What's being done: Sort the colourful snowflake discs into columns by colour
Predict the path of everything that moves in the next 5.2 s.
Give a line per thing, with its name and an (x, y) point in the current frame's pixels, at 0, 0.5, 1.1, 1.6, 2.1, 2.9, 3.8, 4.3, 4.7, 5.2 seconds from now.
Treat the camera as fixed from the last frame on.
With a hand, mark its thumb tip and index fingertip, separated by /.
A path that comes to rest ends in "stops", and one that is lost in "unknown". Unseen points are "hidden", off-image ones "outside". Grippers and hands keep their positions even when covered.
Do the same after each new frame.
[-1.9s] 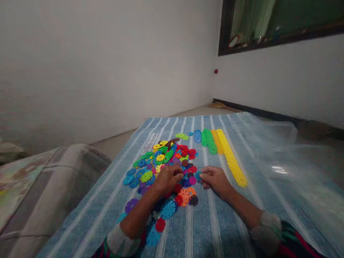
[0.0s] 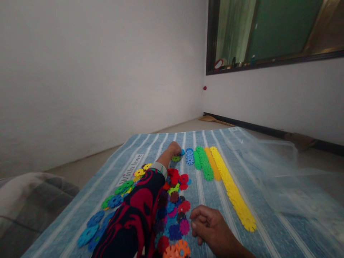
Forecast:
right hand: (189, 226)/(191, 224) (189, 226)/(191, 225) (189, 228)/(190, 226) (190, 227)/(190, 225) (193, 229)/(191, 226) (193, 229)/(191, 226) (193, 226)/(192, 222) (193, 224)/(194, 220) (196, 218)/(196, 214) (194, 220)/(194, 216)

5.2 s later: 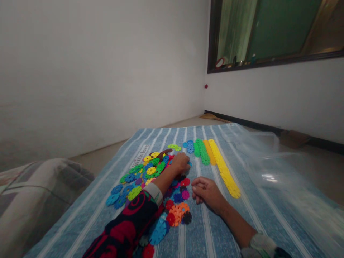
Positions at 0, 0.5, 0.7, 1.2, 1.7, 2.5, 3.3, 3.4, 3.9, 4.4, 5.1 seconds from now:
small light blue snowflake disc: (190, 164) (184, 147) (185, 146) (184, 146) (185, 146) (185, 146) hidden hidden hidden hidden hidden
left hand: (188, 166)/(188, 166) (181, 147)/(183, 148) (182, 146)/(184, 146) (182, 145)/(184, 144) (174, 157)/(175, 158) unknown

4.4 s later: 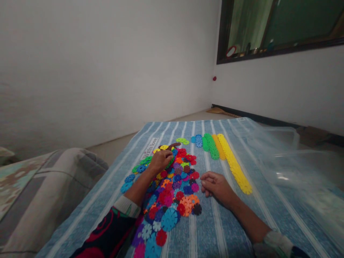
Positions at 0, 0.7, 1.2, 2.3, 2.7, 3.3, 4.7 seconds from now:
small light blue snowflake disc: hidden hidden (181, 174) (191, 140) stops
left hand: (172, 157)/(173, 160) (184, 178)/(183, 179) (181, 174)/(178, 179) (188, 142)/(188, 144) (190, 141)/(190, 141) stops

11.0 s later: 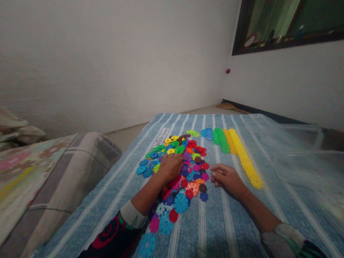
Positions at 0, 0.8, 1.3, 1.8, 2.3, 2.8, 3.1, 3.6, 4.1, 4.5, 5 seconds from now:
small light blue snowflake disc: hidden hidden hidden hidden hidden hidden hidden hidden (181, 172) (180, 172) (177, 166)
left hand: (183, 164)/(184, 163) (181, 163)/(181, 166) (185, 161)/(183, 162) (184, 161)/(180, 164) (183, 160)/(181, 163) (178, 164)/(173, 171) (174, 168)/(169, 174) (177, 171)/(175, 177) (176, 176)/(178, 178) (179, 177)/(176, 177) (177, 170)/(174, 171)

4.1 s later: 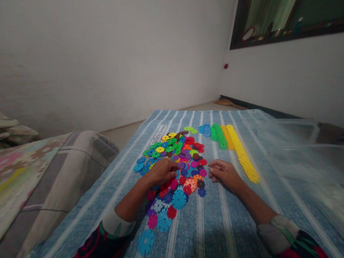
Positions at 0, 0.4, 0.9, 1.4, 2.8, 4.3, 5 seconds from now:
small light blue snowflake disc: (178, 169) (176, 169) (174, 163) (190, 138) (200, 130) (200, 135) (200, 135)
left hand: (174, 174)/(175, 176) (176, 174)/(173, 175) (174, 167)/(171, 169) (188, 142)/(189, 143) (195, 131)/(198, 131) (150, 178)/(153, 180) (155, 174)/(157, 170)

